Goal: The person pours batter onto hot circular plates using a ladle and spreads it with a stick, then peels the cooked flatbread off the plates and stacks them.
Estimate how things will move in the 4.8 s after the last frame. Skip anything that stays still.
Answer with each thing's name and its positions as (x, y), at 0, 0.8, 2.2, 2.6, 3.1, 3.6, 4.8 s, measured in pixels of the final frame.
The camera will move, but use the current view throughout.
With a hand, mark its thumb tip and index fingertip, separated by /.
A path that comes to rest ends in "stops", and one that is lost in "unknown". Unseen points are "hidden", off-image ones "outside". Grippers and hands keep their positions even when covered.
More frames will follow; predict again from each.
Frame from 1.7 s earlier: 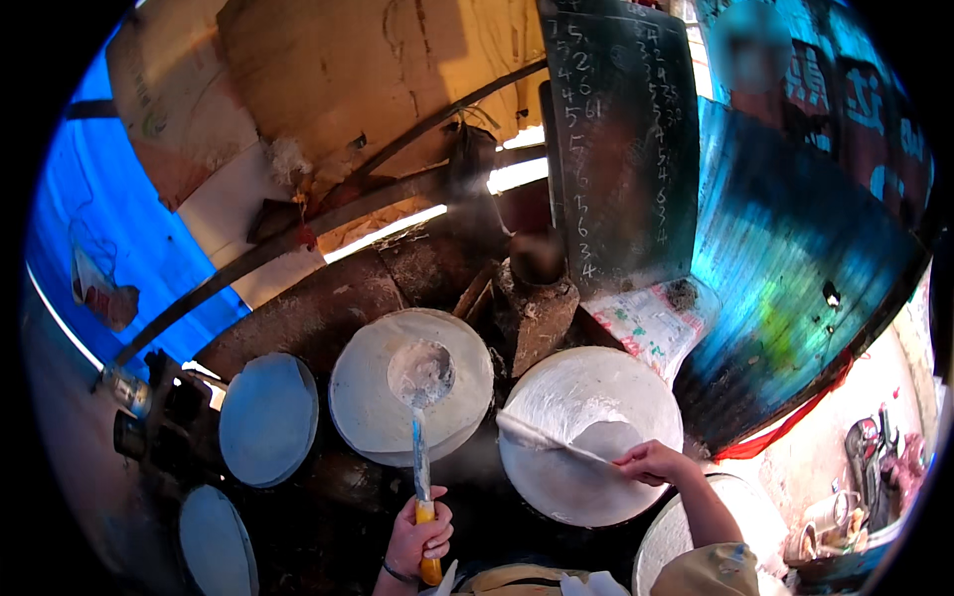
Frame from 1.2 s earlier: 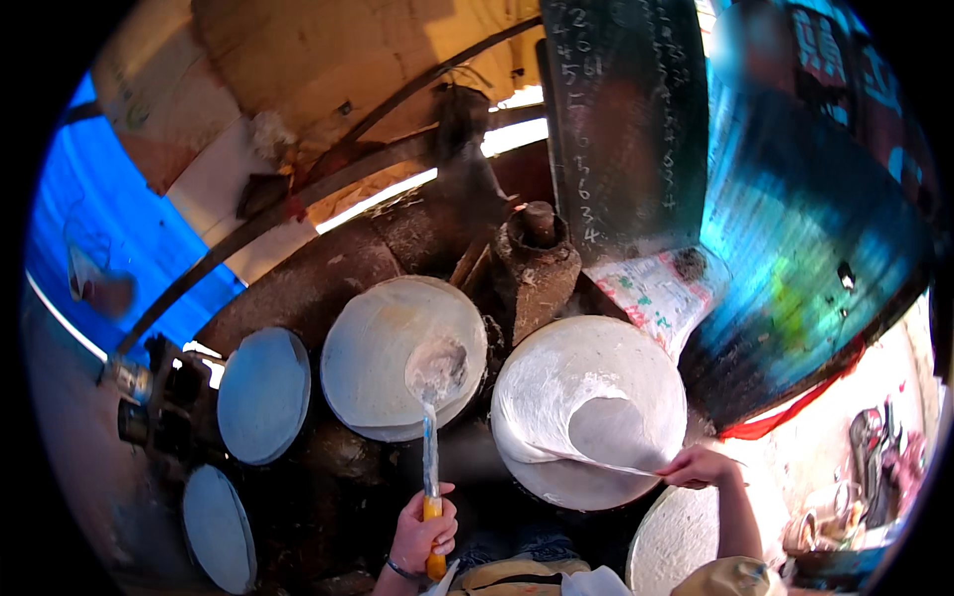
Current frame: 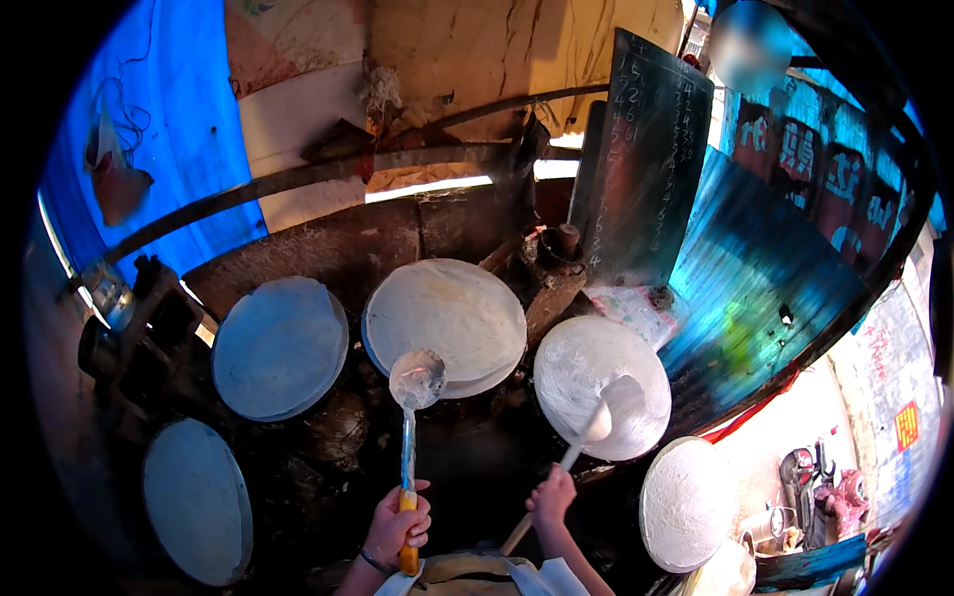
metal ladle with yellow handle: (408, 444) (451, 435) (512, 434) (520, 428) (584, 424) (573, 427) (328, 510)
long flat spreading stick: (563, 463) (613, 472) (610, 435) (640, 434) (607, 453) (577, 437) (472, 454)
left hand: (425, 515)/(426, 486) (456, 505)/(462, 479) (509, 504)/(516, 480) (509, 500)/(518, 475) (601, 467)/(587, 453) (581, 462)/(579, 460) (374, 552)/(372, 542)
right hand: (550, 467)/(545, 465) (605, 491)/(597, 498) (614, 451)/(615, 442) (640, 456)/(635, 447) (596, 494)/(595, 484) (583, 460)/(573, 452) (490, 490)/(479, 467)

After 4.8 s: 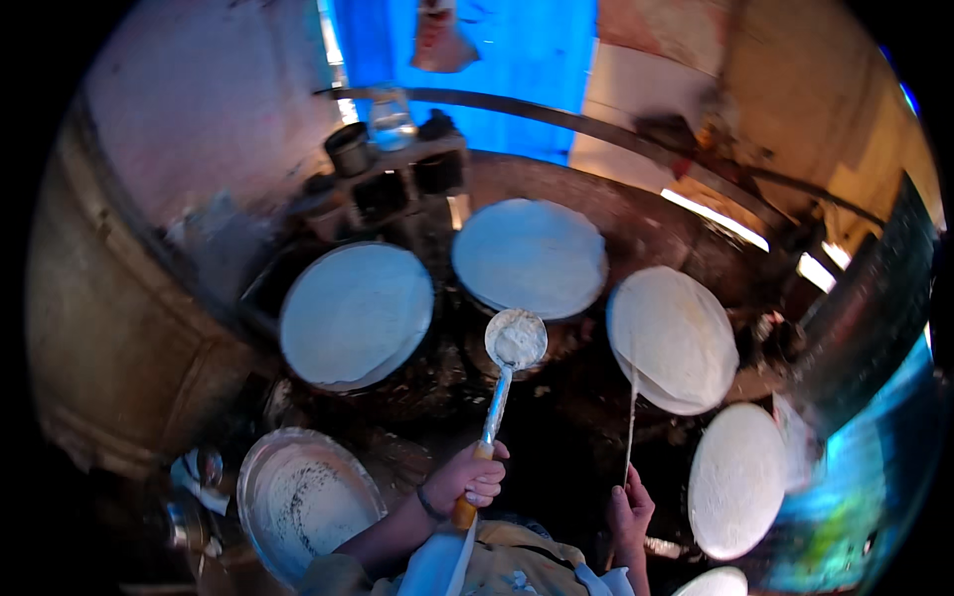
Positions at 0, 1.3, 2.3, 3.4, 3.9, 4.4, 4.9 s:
metal ladle with yellow handle: (496, 405) (269, 547) (280, 541) (283, 546) (293, 540) (351, 533) (360, 517)
long flat spreading stick: (629, 454) (269, 501) (286, 472) (303, 485) (306, 478) (360, 489) (381, 497)
left hand: (498, 465)/(504, 456) (305, 576)/(300, 565) (314, 592)/(311, 581) (319, 582)/(315, 574) (327, 572)/(322, 563) (375, 554)/(367, 552) (378, 535)/(378, 534)
right hand: (615, 492)/(624, 468) (312, 493)/(294, 488) (317, 460)/(290, 460) (336, 479)/(327, 476) (345, 484)/(337, 482) (382, 490)/(381, 485) (400, 496)/(395, 492)

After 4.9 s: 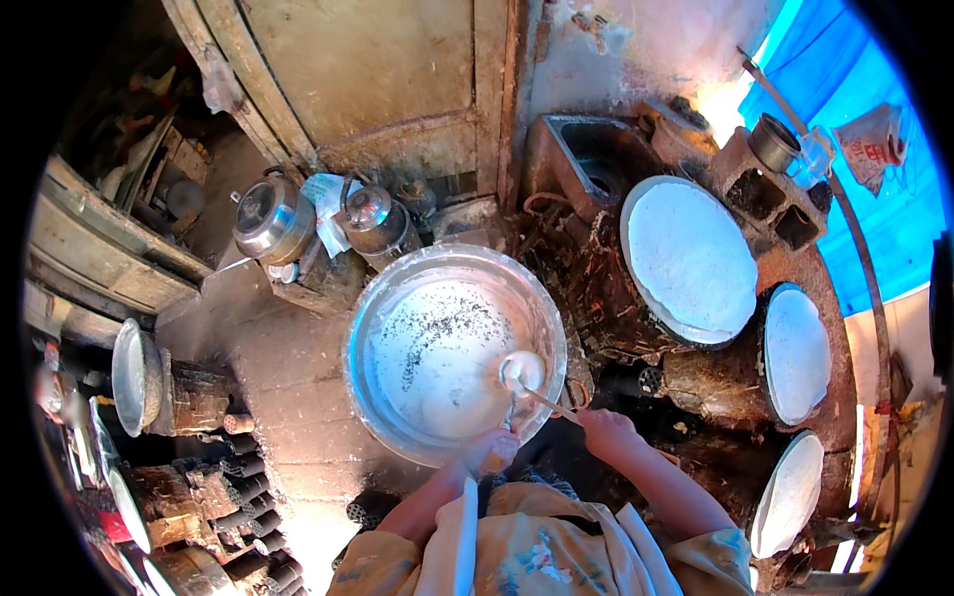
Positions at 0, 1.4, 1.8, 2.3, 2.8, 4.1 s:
metal ladle with yellow handle: (513, 404) (541, 364) (784, 469) (817, 482) (786, 433) (738, 587)
long flat spreading stick: (566, 413) (620, 411) (752, 528) (744, 559) (740, 550) hidden
cooked golden flatbread: (789, 493) (789, 493) (789, 493) (789, 493) (789, 493) outside
left hand: (512, 432)/(514, 431) (495, 428)/(513, 417) (742, 492)/(749, 491) (790, 503)/(795, 503) (759, 452)/(765, 458) (726, 575)/(726, 583)
right hand: (590, 429)/(583, 419) (623, 453)/(631, 434) (715, 559)/(734, 555) (743, 545)/(738, 545) (746, 536)/(743, 535) outside

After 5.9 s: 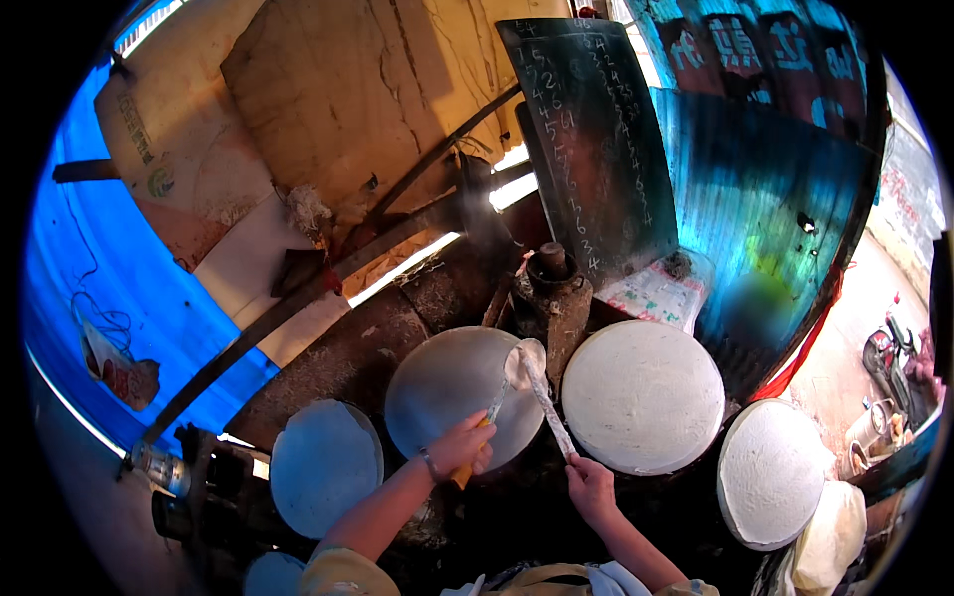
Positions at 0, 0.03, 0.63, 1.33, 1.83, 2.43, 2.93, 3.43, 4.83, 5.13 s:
metal ladle with yellow handle: (496, 405) (496, 403) (473, 370) (425, 375) (404, 452) (365, 468) (355, 485) (353, 485) (366, 555) (333, 573)
long flat spreading stick: (559, 432) (558, 431) (522, 437) (492, 410) (498, 375) (475, 399) (492, 359) (474, 393) hidden hidden
left hand: (493, 431)/(489, 416) (493, 427)/(489, 411) (459, 405)/(467, 383) (423, 415)/(423, 394) (421, 494)/(410, 479) (402, 506)/(396, 492) (399, 516)/(388, 500) (403, 516)/(386, 499) (411, 574)/(403, 556) outside/(400, 594)
right hand: (571, 469)/(574, 458) (567, 467)/(571, 457) (520, 436)/(519, 436) (495, 415)/(500, 416) (511, 383)/(514, 388) (512, 393)/(517, 397) (512, 370)/(517, 374) (495, 383)/(502, 384) (451, 481)/(449, 484) (480, 478)/(483, 483)

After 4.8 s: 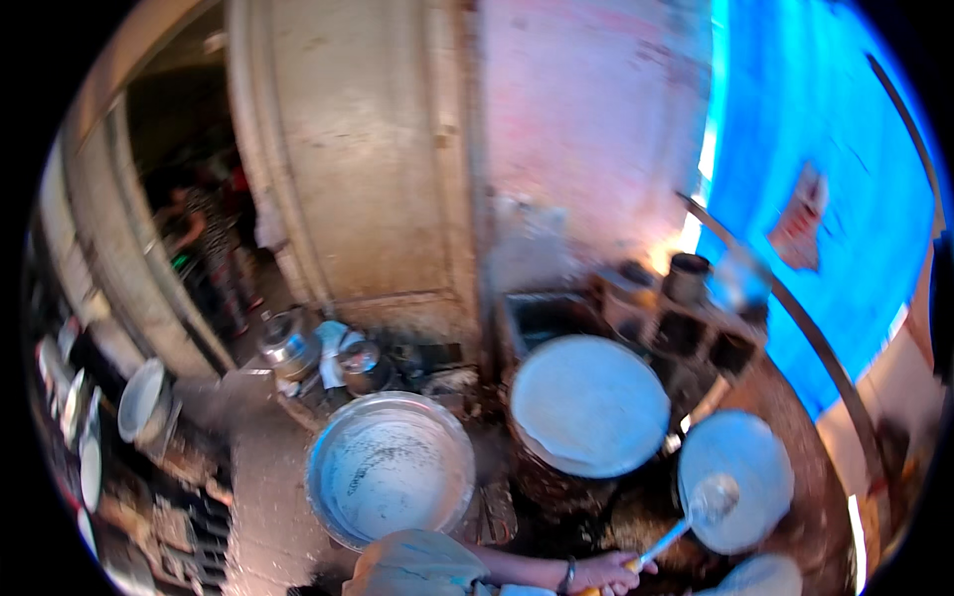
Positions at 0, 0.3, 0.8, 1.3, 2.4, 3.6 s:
metal ladle with yellow handle: (668, 538) (660, 502) (633, 529) (672, 546) (671, 577) outside
left hand: (638, 580)/(654, 570) (598, 566)/(615, 557) (580, 565)/(608, 556) (617, 571)/(640, 570) (622, 595)/outside outside
right hand: outside/(680, 593) outside outside outside outside outside

